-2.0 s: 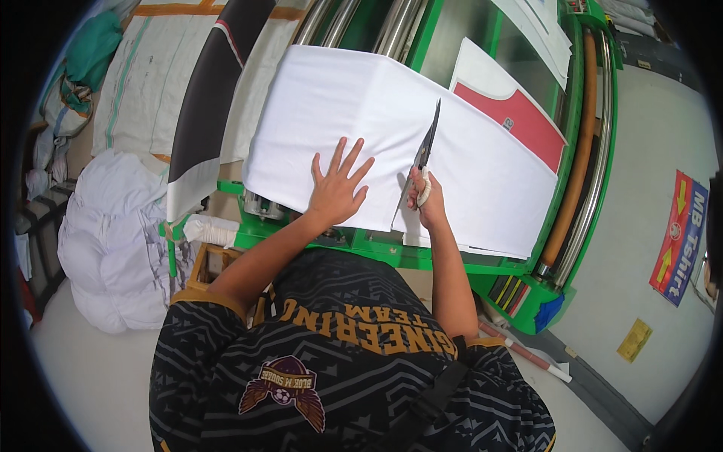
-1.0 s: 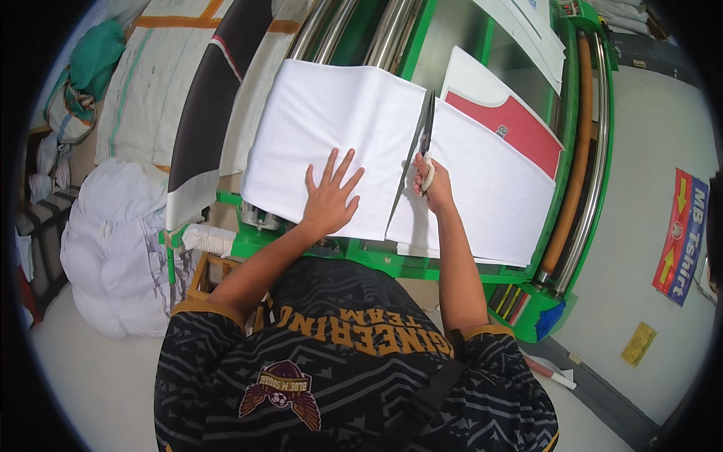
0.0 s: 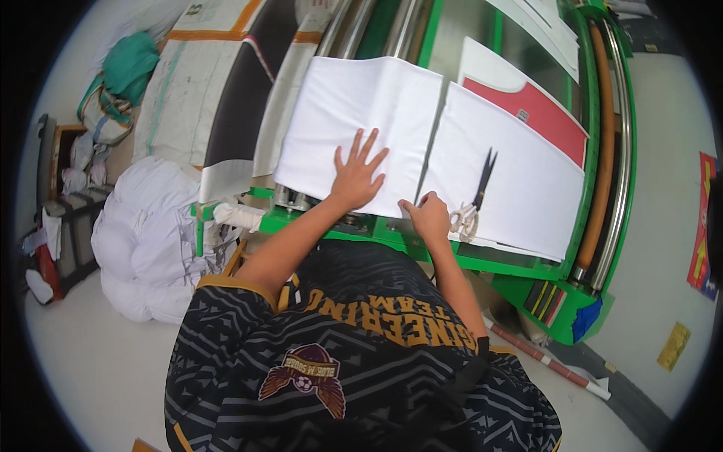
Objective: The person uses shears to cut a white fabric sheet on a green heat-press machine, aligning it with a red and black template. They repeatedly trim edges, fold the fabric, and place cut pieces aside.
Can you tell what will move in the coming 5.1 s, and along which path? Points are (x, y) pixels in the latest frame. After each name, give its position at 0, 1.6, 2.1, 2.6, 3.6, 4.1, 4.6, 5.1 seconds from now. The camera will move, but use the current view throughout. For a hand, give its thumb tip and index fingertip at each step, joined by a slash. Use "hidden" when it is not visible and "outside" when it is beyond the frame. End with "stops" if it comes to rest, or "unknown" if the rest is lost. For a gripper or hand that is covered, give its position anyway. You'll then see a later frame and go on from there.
white fabric offcut: (359, 131) (347, 167) (358, 161) (469, 179) (619, 162) (501, 171) (482, 166) (477, 205)
left hand: (382, 176)/(386, 150) (260, 180)/(264, 184) (256, 162)/(255, 167) (203, 124)/(207, 118) outside (388, 178)/(389, 178) (340, 138)/(334, 131) (356, 218)/(351, 219)
right hand: (410, 202)/(425, 203) (443, 205)/(453, 211) (475, 227)/(488, 237) (648, 270)/(647, 275) (666, 236)/(665, 233) (551, 248)/(553, 249) (534, 244)/(539, 245) (538, 269)/(544, 268)

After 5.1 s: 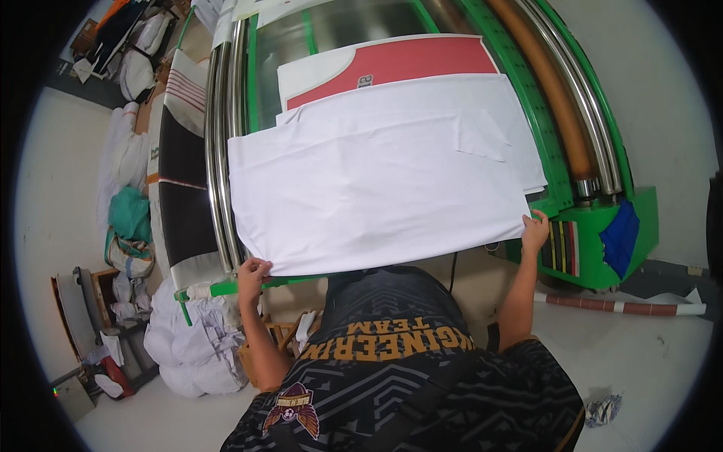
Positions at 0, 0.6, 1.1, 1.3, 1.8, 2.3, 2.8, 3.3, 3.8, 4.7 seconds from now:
white fabric offcut: (375, 194) (368, 194) (375, 185) (371, 185) (374, 185) (369, 205) (372, 185) (372, 178) (381, 171) (375, 201)
left hand: (267, 262)/(265, 264) (268, 174)/(262, 164) (273, 164)/(266, 160) (266, 165)/(259, 163) (244, 195)/(239, 189) (195, 204)/(196, 205) (215, 141)/(211, 143) (228, 150)/(224, 153) (224, 147)/(222, 151) (236, 227)/(243, 233)
right hand: (523, 216)/(532, 211) (453, 143)/(463, 141) (486, 135)/(491, 135) (486, 136)/(490, 135) (523, 132)/(524, 130) (586, 178)/(586, 174) (544, 129)/(545, 128) (503, 124)/(505, 124) (504, 119)/(507, 119) (496, 234)/(499, 236)

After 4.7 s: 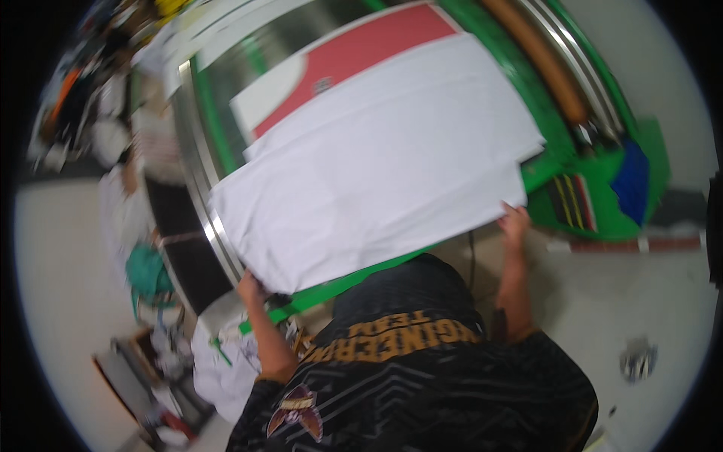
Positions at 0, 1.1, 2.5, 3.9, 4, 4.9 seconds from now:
white fabric offcut: (367, 203) (342, 184) (352, 167) (352, 187) (349, 189) (354, 178)
left hand: (243, 267)/(252, 269) (258, 267)/(260, 263) (248, 291)/(247, 291) (230, 224)/(224, 220) (229, 219)/(223, 216) (206, 244)/(203, 248)
right hand: (500, 203)/(504, 203) (591, 76)/(588, 61) (527, 132)/(531, 133) (451, 100)/(454, 87) (420, 96)/(418, 83) (427, 82)/(420, 82)

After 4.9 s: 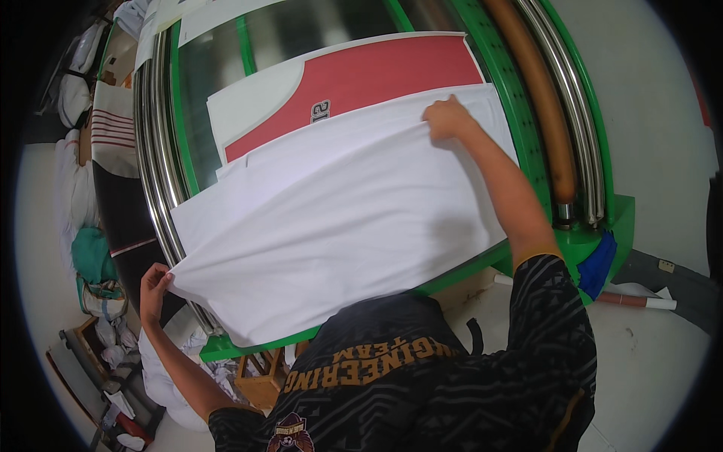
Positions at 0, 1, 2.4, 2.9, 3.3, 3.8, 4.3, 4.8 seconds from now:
white fabric offcut: (345, 232) (359, 285) (347, 212) (352, 204) (358, 208) (367, 210) (360, 218) (352, 214)
left hand: (171, 274)/(168, 278) (157, 353)/(155, 349) (133, 220)/(136, 222) (144, 213)/(141, 215) (203, 262)/(184, 251) (212, 290)/(199, 294) (218, 293)/(215, 303) (200, 303)/(192, 300)
right hand: (440, 131)/(431, 126) (592, 221)/(587, 213) (498, 106)/(500, 107) (494, 103)/(502, 107) (462, 176)/(475, 160) (498, 219)/(514, 221) (514, 217)/(515, 219) (508, 212)/(506, 210)

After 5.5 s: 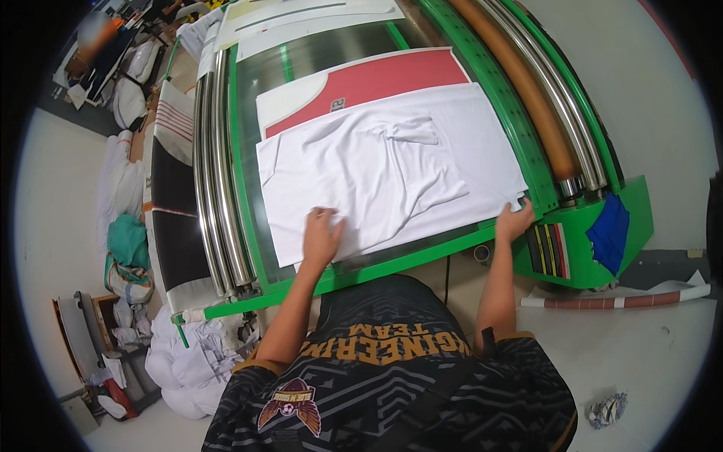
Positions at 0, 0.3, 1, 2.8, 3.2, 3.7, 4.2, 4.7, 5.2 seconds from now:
white fabric offcut: (367, 181) (376, 182) (415, 167) (211, 269) (157, 320) (205, 303) stops
left hand: (348, 221)/(340, 213) (340, 230)/(326, 230) (361, 227)/(347, 229) (321, 294)/(304, 228) (176, 330)/(166, 307) (231, 293)/(218, 287) (225, 292)/(220, 288) stops
right hand: (514, 204)/(527, 202) (461, 184)/(472, 180) (437, 205)/(443, 200) (231, 202)/(201, 191) (246, 252)/(238, 233) (269, 261)/(259, 241) (263, 261)/(255, 237) stops

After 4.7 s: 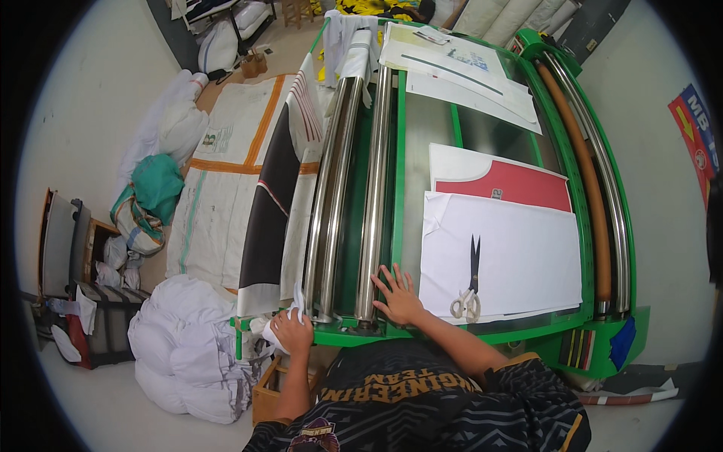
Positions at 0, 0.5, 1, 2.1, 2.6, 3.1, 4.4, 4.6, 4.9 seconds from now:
black-bladed shears with white handles: (473, 282) (473, 282) (473, 282) (473, 282) (473, 282) (475, 284) (619, 333) (620, 351) (617, 350)
left hand: (303, 317)/(295, 311) (301, 316)/(293, 308) (298, 315)/(291, 309) (296, 322)/(288, 316) (295, 315)/(287, 310) (307, 306)/(293, 293) (453, 290)/(447, 269) (455, 290)/(448, 268) (448, 262)/(440, 244)
right hand: (374, 303)/(374, 275) (376, 303)/(375, 276) (434, 324)/(439, 304) (500, 336)/(492, 332) (515, 370)/(512, 367) (472, 308)/(479, 299) (621, 331)/(629, 330) (620, 352)/(625, 351) (620, 352)/(625, 350)

